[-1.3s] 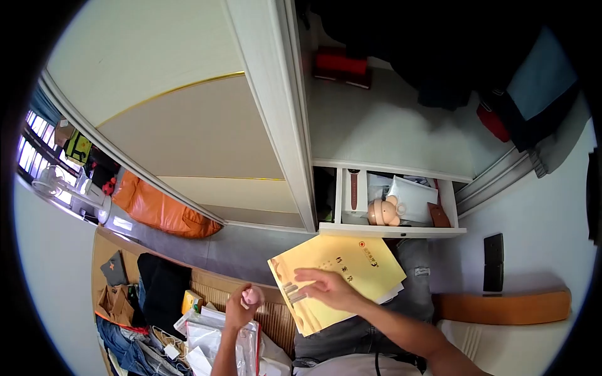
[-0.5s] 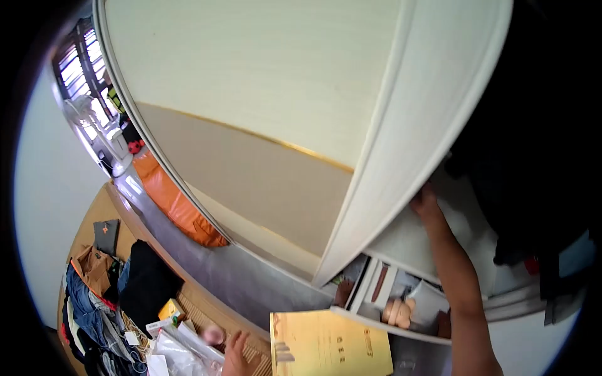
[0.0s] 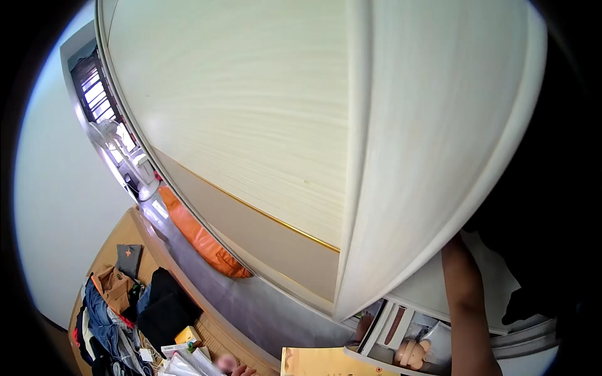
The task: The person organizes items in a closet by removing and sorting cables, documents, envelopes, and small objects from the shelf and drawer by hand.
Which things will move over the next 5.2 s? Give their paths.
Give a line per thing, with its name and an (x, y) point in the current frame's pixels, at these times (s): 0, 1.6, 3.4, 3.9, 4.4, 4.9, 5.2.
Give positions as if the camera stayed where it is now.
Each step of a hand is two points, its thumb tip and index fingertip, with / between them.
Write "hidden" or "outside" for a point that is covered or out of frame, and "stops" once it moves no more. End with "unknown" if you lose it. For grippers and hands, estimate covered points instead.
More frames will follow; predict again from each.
small bright pink tube: hidden (444, 212) hidden outside outside outside outside
left hand: outside/(252, 370) outside unknown
right hand: (441, 177)/(436, 172) outside unknown

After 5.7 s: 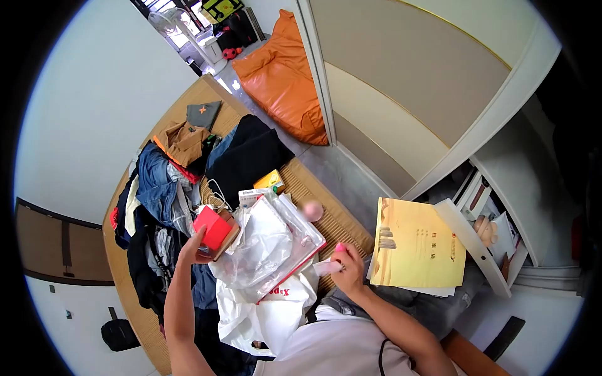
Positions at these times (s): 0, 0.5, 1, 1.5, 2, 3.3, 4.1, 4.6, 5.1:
yellow document envelopes with papers: (419, 244) (419, 244) (419, 244) (419, 244) (419, 244) (419, 244) (409, 235) (255, 222) (231, 244)
small white packet: (327, 267) (338, 266) (364, 247) (399, 250) (406, 247) (332, 260) stops
small bright pink tube: (340, 248) (373, 242) (398, 231) (442, 212) (444, 220) (344, 262) stops
left hand: (204, 226)/(208, 241) (343, 260)/(345, 256) (358, 236)/(363, 239) (408, 266)/(407, 266) (420, 263)/(418, 260) (349, 256)/(345, 244) (380, 237)/(381, 232) (219, 256)/(220, 248) (172, 257)/(171, 259)
right hand: (333, 260)/(333, 255) (357, 250)/(359, 242) (393, 243)/(390, 243) (441, 228)/(441, 233) (451, 235)/(440, 238) (410, 271)/(394, 263) (471, 235)/(471, 230) (436, 266)/(437, 255) (450, 256)/(449, 254)

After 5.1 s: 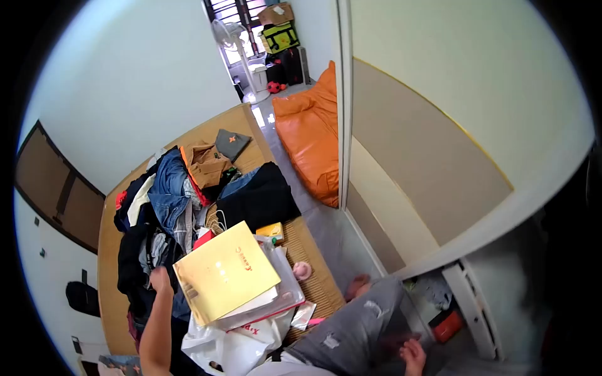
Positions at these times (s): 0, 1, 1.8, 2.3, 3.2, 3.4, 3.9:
left hand: (164, 263)/(162, 264) (288, 62)/(310, 71) (262, 72)/(264, 69) (246, 81)/(249, 82) (223, 87)/(225, 89) (240, 85)/(240, 90) (209, 108)/(212, 112)
right hand: (414, 341)/(414, 339) (396, 182)/(400, 193) (311, 77)/(306, 80) (307, 70)/(303, 68) (261, 50)/(260, 52) (243, 55)/(242, 56) (205, 87)/(205, 89)

